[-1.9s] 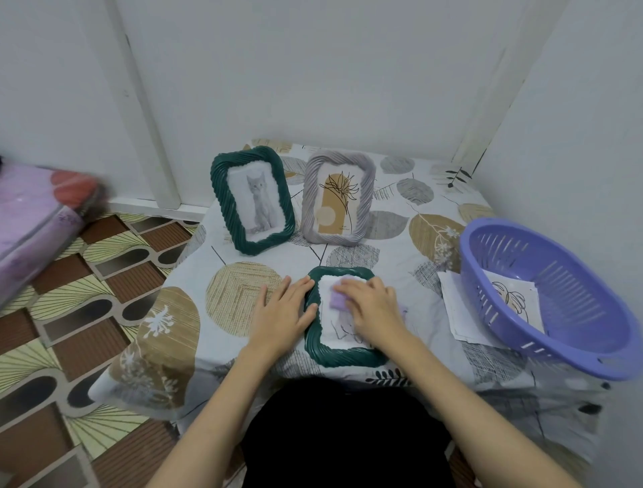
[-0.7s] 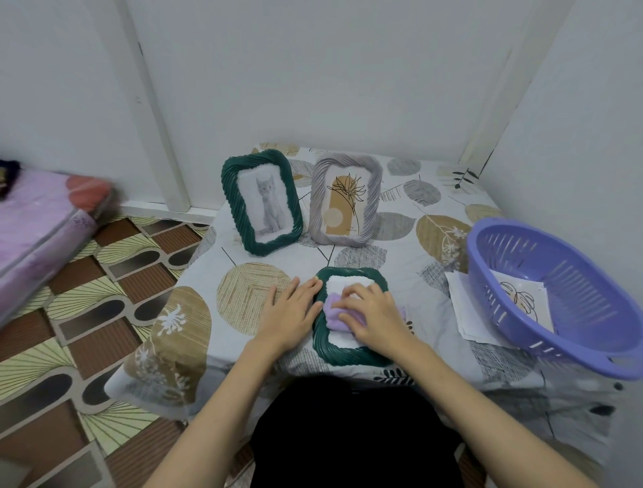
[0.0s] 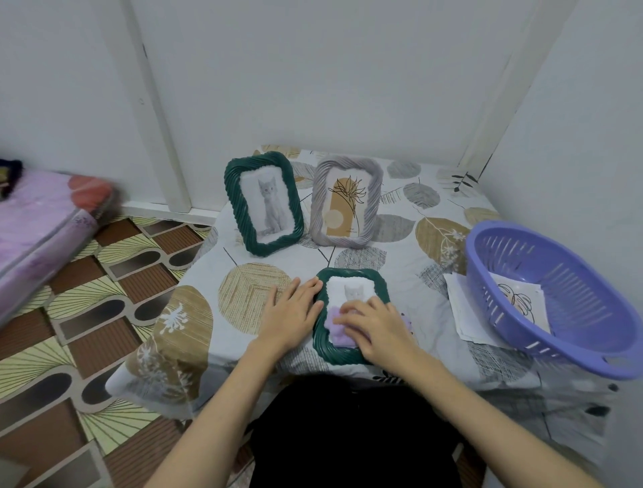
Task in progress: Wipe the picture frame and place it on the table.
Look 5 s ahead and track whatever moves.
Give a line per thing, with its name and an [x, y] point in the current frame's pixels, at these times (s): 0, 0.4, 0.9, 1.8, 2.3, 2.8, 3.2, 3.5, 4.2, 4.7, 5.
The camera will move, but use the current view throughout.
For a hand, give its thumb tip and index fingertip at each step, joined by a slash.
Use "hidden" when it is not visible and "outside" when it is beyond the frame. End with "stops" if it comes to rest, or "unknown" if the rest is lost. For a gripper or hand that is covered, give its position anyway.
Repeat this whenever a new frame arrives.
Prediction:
lilac cleaning cloth: [343, 328] [368, 314] [367, 341] [372, 347] [384, 320] [356, 293] [340, 285] [348, 288] [344, 334] [378, 342] [414, 353]
left hand: [320, 298]/[321, 277] [344, 331]/[322, 283] [346, 358]/[325, 287] [348, 358]/[325, 287] [347, 358]/[325, 288] [347, 358]/[325, 288] [345, 355]/[324, 285] [344, 356]/[323, 283] [348, 359]/[322, 284] stops
right hand: [344, 332]/[337, 334] [371, 306]/[363, 299] [376, 343]/[364, 340] [380, 343]/[366, 338] [391, 315]/[380, 306] [359, 289]/[354, 277] [344, 281]/[340, 274] [355, 282]/[348, 275] [360, 338]/[343, 331] [392, 341]/[372, 334] [412, 339]/[388, 323]

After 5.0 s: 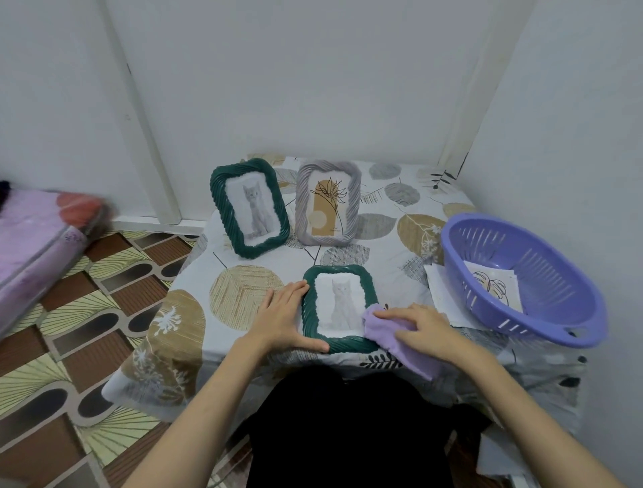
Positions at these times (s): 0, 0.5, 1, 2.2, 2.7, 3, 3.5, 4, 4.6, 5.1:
green picture frame with cat drawing: [341, 308] [341, 308] [340, 309] [379, 271] [400, 265] [422, 212] [418, 201] [419, 199] [443, 206] [443, 206]
lilac cleaning cloth: [398, 340] [360, 312] [254, 305] [242, 300] stops
left hand: [331, 349]/[310, 281] [360, 296]/[338, 257] [269, 311]/[261, 282] [344, 265]/[334, 213] [364, 255]/[363, 203] [384, 218]/[393, 171] [385, 209]/[398, 170] [381, 208]/[394, 171] [431, 286]/[422, 271] [455, 308]/[434, 276]
right hand: [394, 326]/[371, 313] [358, 308]/[364, 272] [359, 315]/[371, 290] [405, 290]/[415, 247] [421, 252]/[428, 196] [438, 217]/[435, 176] [433, 213]/[434, 173] [430, 211]/[425, 174] [520, 278]/[517, 254] [600, 316]/[595, 285]

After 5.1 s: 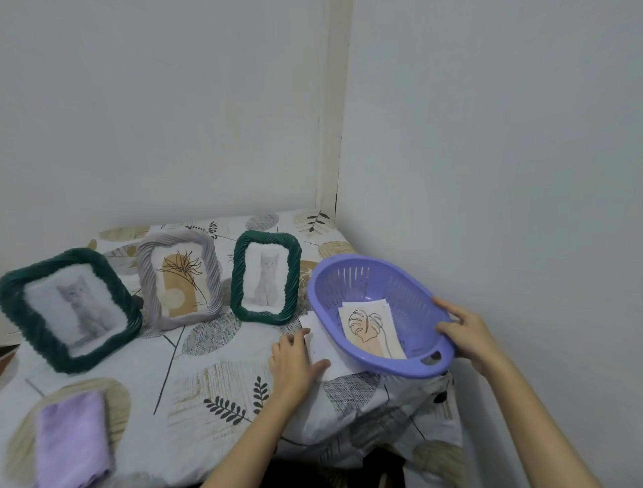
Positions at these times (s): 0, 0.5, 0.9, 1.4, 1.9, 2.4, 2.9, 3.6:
purple plastic basket: [381, 315] [419, 279] [393, 296] [368, 315] [377, 314] [377, 314] [377, 314] [362, 317]
stack of white paper prints: [328, 350] [338, 338] [295, 314] [274, 307] [336, 287] [364, 296] [360, 329] [360, 327]
left hand: [329, 358]/[306, 328] [323, 362]/[333, 332] [282, 347]/[289, 309] [260, 316]/[260, 287] [303, 281]/[326, 279] [354, 303]/[342, 259] [344, 309]/[345, 307] [316, 325]/[300, 312]
right hand: [440, 331]/[432, 302] [461, 316]/[473, 294] [437, 324]/[449, 301] [410, 337]/[417, 312] [331, 291]/[351, 250] [381, 293]/[390, 258] [385, 314]/[381, 293] [420, 315]/[421, 304]

